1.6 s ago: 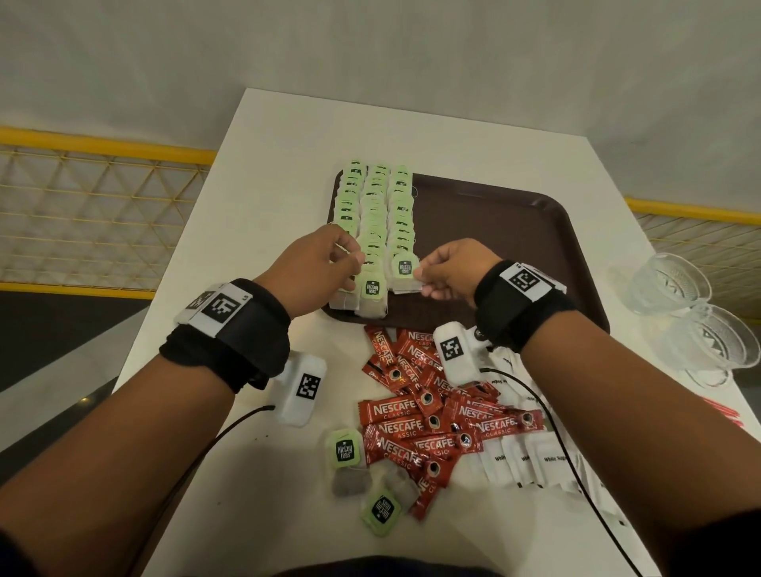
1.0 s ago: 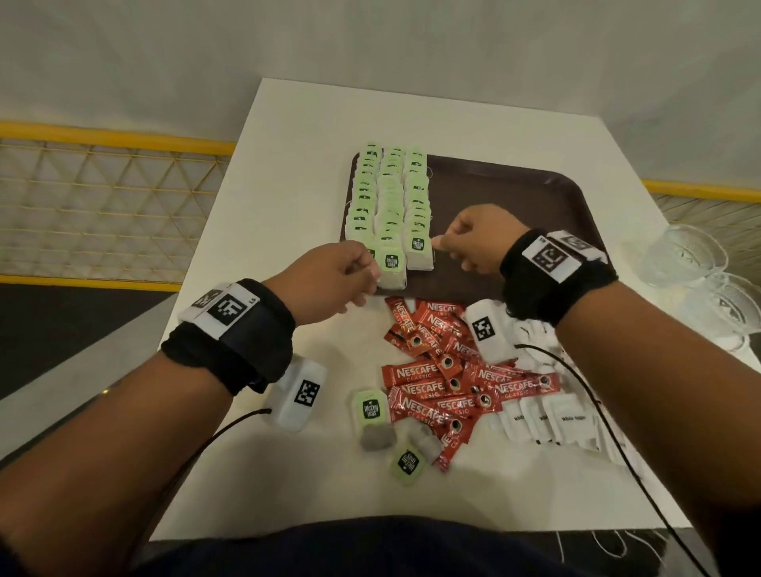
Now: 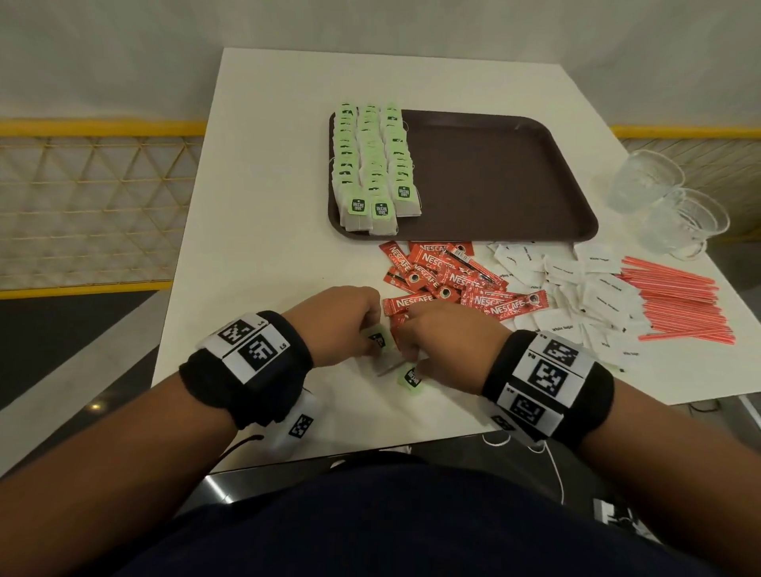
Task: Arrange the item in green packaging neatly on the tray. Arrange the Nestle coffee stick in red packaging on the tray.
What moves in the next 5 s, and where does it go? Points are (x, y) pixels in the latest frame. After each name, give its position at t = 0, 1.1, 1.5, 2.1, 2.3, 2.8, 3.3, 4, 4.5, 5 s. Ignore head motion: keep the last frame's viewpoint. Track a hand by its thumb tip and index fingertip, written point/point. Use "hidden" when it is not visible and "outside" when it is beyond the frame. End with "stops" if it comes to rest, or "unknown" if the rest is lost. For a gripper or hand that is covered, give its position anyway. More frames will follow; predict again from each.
green tea bag: (382, 347) (363, 201) (380, 197) (383, 212) stops
green tea bag: (413, 376) (411, 205) (408, 205) (411, 207) (408, 210) stops
red Nescafe stick: hidden hidden hidden hidden hidden hidden hidden (488, 209) (472, 102) (440, 96)
red Nescafe stick: hidden hidden hidden hidden hidden hidden hidden hidden (463, 103) (393, 72)
red Nescafe stick: hidden hidden hidden hidden hidden hidden hidden hidden (449, 100) (379, 74)
left hand: (380, 346)/(371, 329) (368, 187)/(359, 171) (373, 179)/(374, 169) (393, 169)/(386, 160) (383, 170)/(376, 164) (390, 215)/(386, 216) (430, 260)/(433, 246) (459, 202)/(468, 201) (454, 96)/(452, 94) (380, 59)/(377, 65)
right hand: (414, 365)/(403, 356) (419, 211)/(424, 208) (413, 203)/(428, 201) (415, 210)/(420, 210) (413, 214)/(422, 214) (458, 217)/(473, 219) (458, 290)/(474, 271) (482, 230)/(487, 227) (491, 114)/(491, 115) (461, 106)/(461, 106)

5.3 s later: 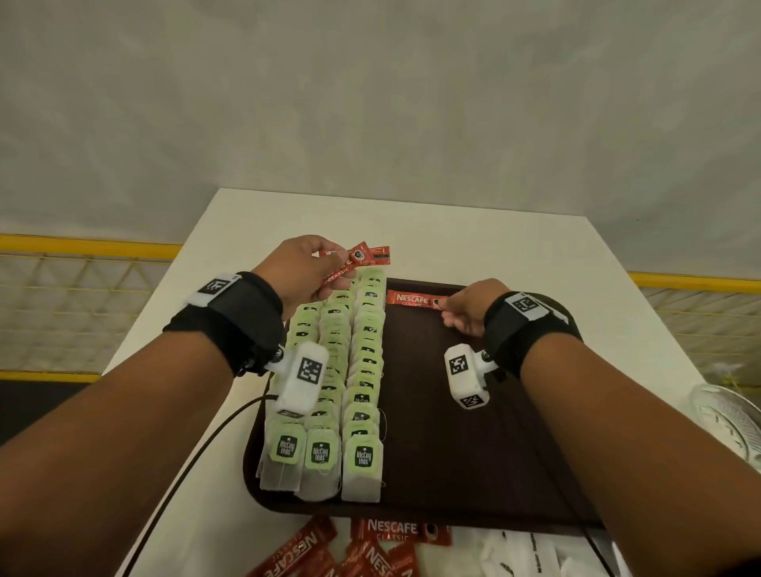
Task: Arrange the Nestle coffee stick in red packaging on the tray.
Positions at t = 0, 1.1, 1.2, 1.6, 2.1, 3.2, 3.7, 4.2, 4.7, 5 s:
red Nescafe stick: (369, 256) (415, 295) (404, 288) (402, 293) (422, 322) (417, 312) stops
red Nescafe stick: (347, 263) (356, 274) (360, 284) (374, 261) (363, 269) (425, 320) (417, 325) stops
red Nescafe stick: (291, 550) (291, 550) (291, 550) (291, 550) (291, 550) (291, 550) (291, 550) (291, 550) (304, 539) (303, 538)
left hand: (343, 251)/(345, 253) (356, 265)/(356, 277) (370, 262)/(365, 286) (392, 279)/(373, 272) (347, 267)/(351, 268) (374, 281)/(372, 283) (364, 293)/(364, 297) (357, 467)/(343, 469) outside/(275, 531) outside/(274, 545)
right hand: (441, 305)/(446, 313) (444, 303)/(440, 298) (436, 295)/(431, 286) (429, 298)/(425, 282) (448, 320)/(455, 316) (449, 321)/(451, 323) (436, 327)/(455, 339) (419, 495)/(452, 498) outside outside

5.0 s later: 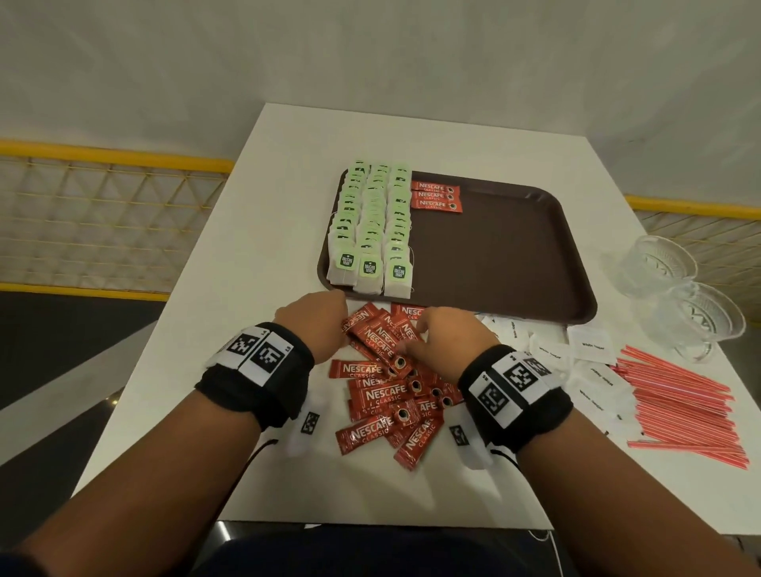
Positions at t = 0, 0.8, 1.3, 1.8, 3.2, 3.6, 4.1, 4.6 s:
red Nescafe stick: hidden hidden (442, 288) (434, 245) (435, 212) stops
red Nescafe stick: hidden hidden (423, 284) (420, 256) (378, 198) (391, 200) (402, 192) (442, 224)
red Nescafe stick: hidden hidden (417, 271) (418, 252) (381, 199) (395, 200) (405, 196) (386, 197)
red Nescafe stick: (359, 316) (354, 319) (371, 251) (412, 188) (355, 161) (365, 164) (375, 159) (359, 165)
left hand: (349, 333)/(341, 317) (347, 330)/(334, 328) (379, 264)/(373, 281) (424, 197)/(425, 217) (370, 166)/(373, 183) (384, 171)/(387, 182) (401, 174)/(399, 173) (375, 173)/(377, 178)
right hand: (396, 343)/(420, 334) (385, 358)/(409, 349) (422, 298)/(433, 299) (430, 257)/(434, 261) (443, 210)/(461, 217) (450, 202)/(460, 217) (424, 192)/(428, 193) (466, 221)/(463, 225)

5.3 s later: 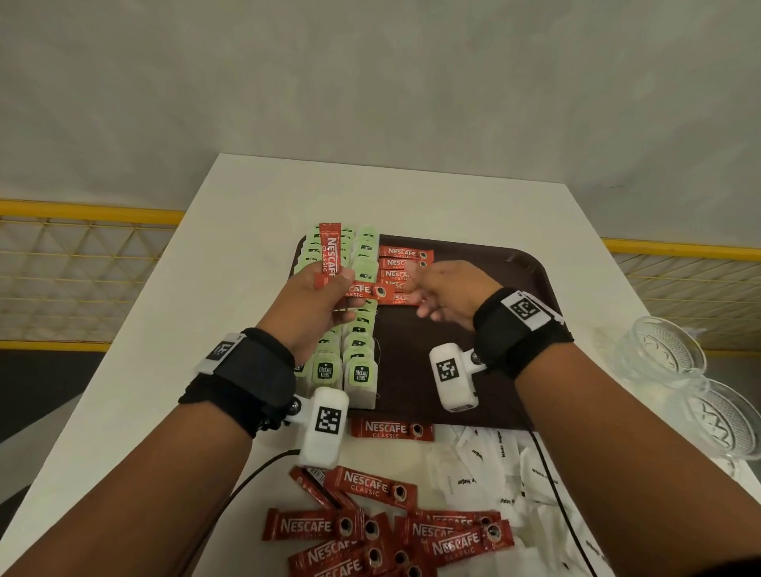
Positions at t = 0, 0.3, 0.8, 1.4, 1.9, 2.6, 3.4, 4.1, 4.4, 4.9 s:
red Nescafe stick: (365, 292) (382, 294) (409, 316) (405, 310) stops
red Nescafe stick: (331, 251) (345, 252) (333, 262) (374, 285) (409, 323) (399, 291) (406, 324) stops
red Nescafe stick: (376, 487) (376, 487) (376, 487) (376, 487) (376, 487) (376, 487) (376, 487) (362, 483) (362, 483) (394, 459)
red Nescafe stick: hidden hidden hidden hidden hidden hidden hidden hidden (329, 517) (308, 418)
red Nescafe stick: (319, 489) (319, 489) (319, 489) (319, 489) (319, 489) (319, 489) (319, 489) (319, 494) (314, 463) (304, 407)
left hand: (349, 268)/(356, 267) (364, 270)/(371, 270) (329, 275)/(352, 281) (355, 296)/(369, 300) (364, 295)/(369, 296) (373, 297)/(374, 296) (324, 336)/(326, 338) (322, 527)/(338, 477) (317, 518)/(327, 480) (297, 434)/(300, 429)
right hand: (406, 267)/(408, 289) (407, 293)/(408, 292) (440, 311)/(436, 313) (428, 271)/(434, 287) (441, 317)/(436, 316) (429, 306)/(427, 306) (430, 326)/(443, 329) (379, 495)/(384, 471) (380, 504)/(394, 488) (418, 463)/(420, 460)

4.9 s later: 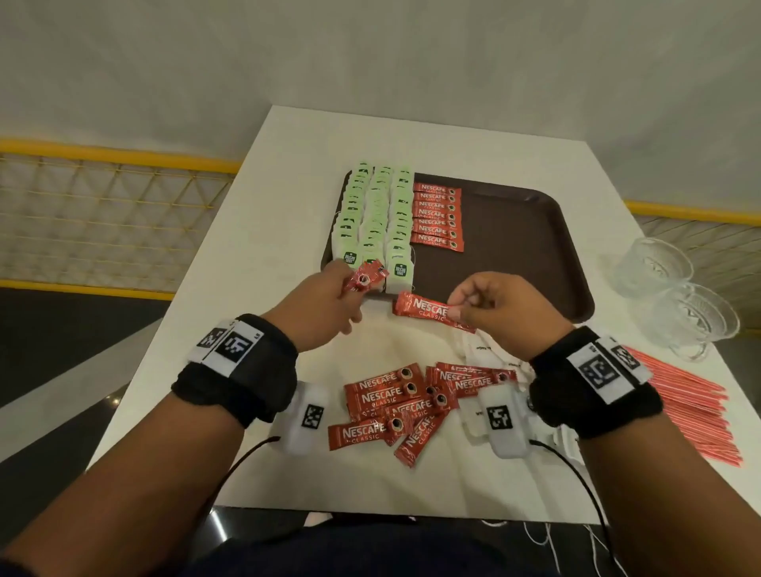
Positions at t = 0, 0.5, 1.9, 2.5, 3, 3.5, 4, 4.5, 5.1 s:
red Nescafe stick: (430, 310) (440, 291) (436, 252) stops
red Nescafe stick: (366, 278) (394, 263) (363, 257) (406, 247) (447, 252) (437, 260) hidden hidden (440, 261)
red Nescafe stick: (361, 275) (404, 257) (373, 231) (392, 225) (377, 236) (384, 238) (413, 250) (437, 250) (439, 274)
left hand: (358, 288)/(359, 288) (413, 275)/(401, 287) (371, 236)/(384, 246) (403, 237)/(406, 242) (372, 237)/(388, 241) (374, 239)/(387, 246) (409, 249)/(420, 240) (402, 244)/(395, 230) (382, 264)/(385, 262)
right hand: (450, 311)/(451, 309) (461, 291)/(460, 289) (456, 256)/(465, 255) (420, 230)/(422, 227) (475, 254)/(471, 258) (453, 263)/(464, 271) (435, 230)/(436, 250) (466, 257)/(463, 250) (456, 272)/(467, 272)

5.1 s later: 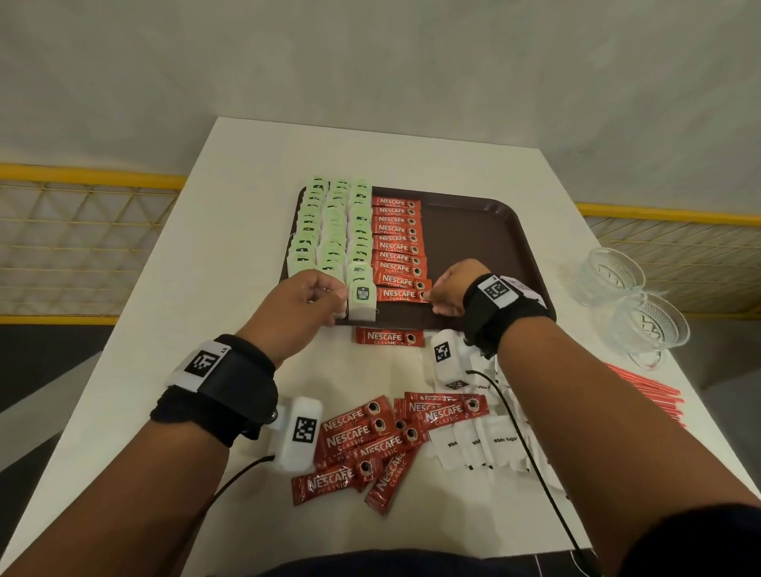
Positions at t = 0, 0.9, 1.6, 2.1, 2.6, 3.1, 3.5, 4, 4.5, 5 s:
red Nescafe stick: (452, 412) (441, 411) (439, 405) (428, 392) (409, 362) (393, 343) (423, 303) (404, 304) stops
red Nescafe stick: hidden (365, 430) (359, 425) (366, 356) (378, 371) (367, 322) (334, 304) (332, 298) (375, 301) (406, 310)
bunch of red Nescafe sticks: (353, 419) (360, 416) (360, 413) (360, 345) (380, 357) (352, 314) (326, 296) (322, 291) (352, 295) (321, 285)
left hand: (341, 294)/(344, 291) (370, 436)/(361, 404) (359, 427)/(357, 393) (379, 347)/(377, 352) (411, 368)/(416, 366) (385, 327)/(383, 318) (350, 289)/(355, 295) (348, 284)/(352, 282) (389, 317)/(381, 304) (345, 284)/(343, 290)
right hand: (420, 292)/(431, 291) (442, 419)/(436, 397) (443, 409)/(448, 407) (434, 408)/(442, 396) (400, 392)/(401, 360) (418, 344)/(414, 335) (447, 304)/(445, 303) (418, 302)/(428, 300) (385, 306)/(391, 295) (431, 305)/(433, 303)

